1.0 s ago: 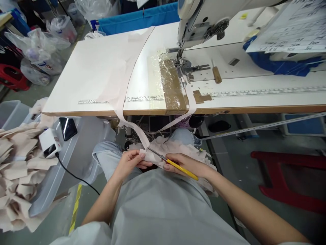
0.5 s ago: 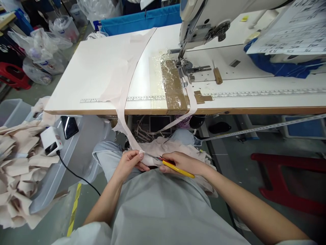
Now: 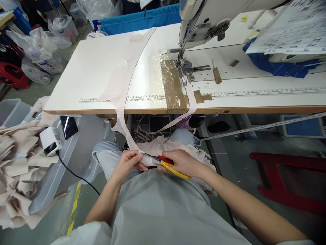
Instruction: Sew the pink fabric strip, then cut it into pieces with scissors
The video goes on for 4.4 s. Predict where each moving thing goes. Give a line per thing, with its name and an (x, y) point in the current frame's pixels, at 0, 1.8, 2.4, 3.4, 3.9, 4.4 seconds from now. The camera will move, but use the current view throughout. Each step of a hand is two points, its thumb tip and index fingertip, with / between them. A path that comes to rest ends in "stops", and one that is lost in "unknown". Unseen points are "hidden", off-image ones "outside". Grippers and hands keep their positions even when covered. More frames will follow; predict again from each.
yellow and red handled scissors: (164, 162) (196, 171) (160, 159) (158, 157) (159, 155) (160, 153)
pink fabric strip: (120, 99) (141, 101) (142, 100) (142, 96) (142, 96) (112, 97)
left hand: (144, 155)/(144, 160) (139, 155)/(140, 156) (135, 154)/(137, 158) (134, 152)/(138, 155) (134, 127)/(136, 126) (124, 157)/(130, 150)
right hand: (156, 168)/(170, 165) (185, 172)/(195, 177) (151, 167)/(164, 160) (150, 161)/(162, 158) unknown

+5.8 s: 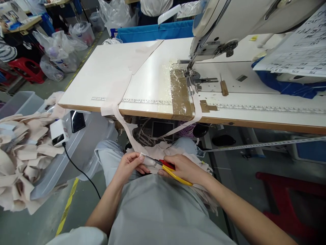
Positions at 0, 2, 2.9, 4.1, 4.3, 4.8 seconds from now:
yellow and red handled scissors: (167, 167) (200, 175) (159, 161) (156, 159) (154, 159) (173, 167)
pink fabric strip: (115, 99) (135, 100) (137, 103) (138, 100) (138, 100) (138, 93)
left hand: (146, 156)/(146, 160) (123, 145)/(132, 147) (135, 156)/(136, 159) (136, 155)/(137, 159) (137, 155)/(137, 161) (141, 129)/(143, 130)
right hand: (156, 172)/(172, 170) (180, 174)/(190, 178) (150, 166)/(162, 163) (149, 164)/(160, 161) (148, 164)/(159, 161) (163, 168)/(175, 170)

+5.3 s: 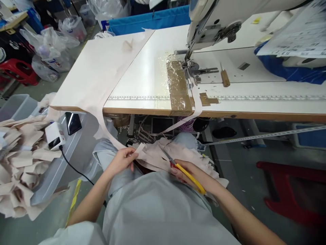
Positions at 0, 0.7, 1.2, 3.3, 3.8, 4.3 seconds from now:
yellow and red handled scissors: (179, 167) (169, 168) (168, 170) (225, 191) (154, 167) (152, 167)
pink fabric strip: (99, 95) (110, 97) (109, 98) (130, 103) (130, 107) (130, 108)
left hand: (138, 154)/(137, 158) (147, 156)/(146, 161) (146, 156)/(145, 161) (137, 159)/(138, 161) (129, 163)/(132, 167) (130, 163)/(132, 167)
right hand: (169, 171)/(180, 174) (159, 175)/(172, 173) (157, 174)/(172, 172) (206, 185)/(216, 191) (147, 176)/(159, 170) (144, 173)/(157, 168)

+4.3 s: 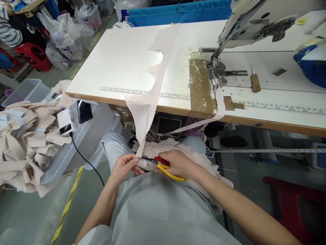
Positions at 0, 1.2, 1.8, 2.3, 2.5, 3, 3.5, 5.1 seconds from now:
yellow and red handled scissors: (162, 165) (187, 171) (192, 173) (183, 165) (182, 167) (177, 167) (173, 165) hidden
pink fabric strip: (147, 102) (149, 95) (140, 85) (134, 84) (134, 86) (133, 86) (133, 86) (149, 92)
left hand: (141, 158)/(141, 162) (142, 132)/(143, 133) (141, 136)/(140, 140) (160, 148)/(157, 152) (159, 150)/(157, 153) (156, 151)/(153, 155) (155, 153)/(151, 157) (150, 149)/(146, 151)
right hand: (154, 169)/(166, 167) (174, 169)/(185, 172) (179, 173)/(190, 176) (172, 168)/(184, 171) (171, 172)/(183, 172) (165, 169)/(180, 170) (162, 167)/(178, 168) unknown

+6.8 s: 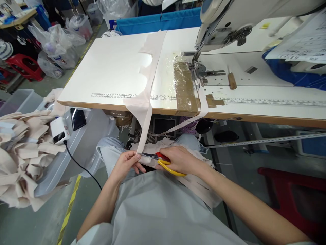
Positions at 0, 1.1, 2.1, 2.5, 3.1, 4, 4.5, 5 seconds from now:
yellow and red handled scissors: (163, 161) (184, 166) (179, 163) (175, 163) (171, 163) (215, 173) (208, 174) (201, 175)
pink fabric strip: (144, 102) (134, 95) (126, 93) (127, 95) (128, 93) (130, 97) (135, 96) (158, 86)
left hand: (143, 155)/(143, 159) (124, 138)/(128, 143) (155, 150)/(154, 155) (149, 151)/(151, 156) (148, 151)/(148, 157) (135, 79)/(139, 73) (129, 83)/(131, 95) (147, 157)/(146, 158)
right hand: (155, 166)/(167, 162) (171, 166)/(182, 168) (167, 165)/(180, 165) (165, 169)/(179, 165) (160, 167)/(175, 166) (201, 173)/(203, 174) unknown

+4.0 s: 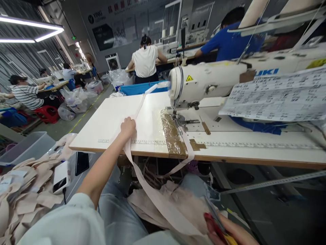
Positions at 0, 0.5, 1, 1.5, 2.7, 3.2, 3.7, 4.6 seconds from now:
yellow and red handled scissors: (220, 230) (214, 233) (209, 236) (172, 223) (164, 218) (178, 222) (197, 226) (178, 218)
pink fabric strip: (129, 140) (133, 141) (150, 135) (149, 134) (147, 134) (146, 123) (146, 118) (144, 201)
left hand: (133, 129)/(135, 124) (127, 136)/(129, 143) (146, 208)/(146, 211) (144, 207)/(145, 213) (143, 210)/(144, 217) (139, 190)/(138, 185) (149, 133)/(154, 134) (144, 190)/(147, 199)

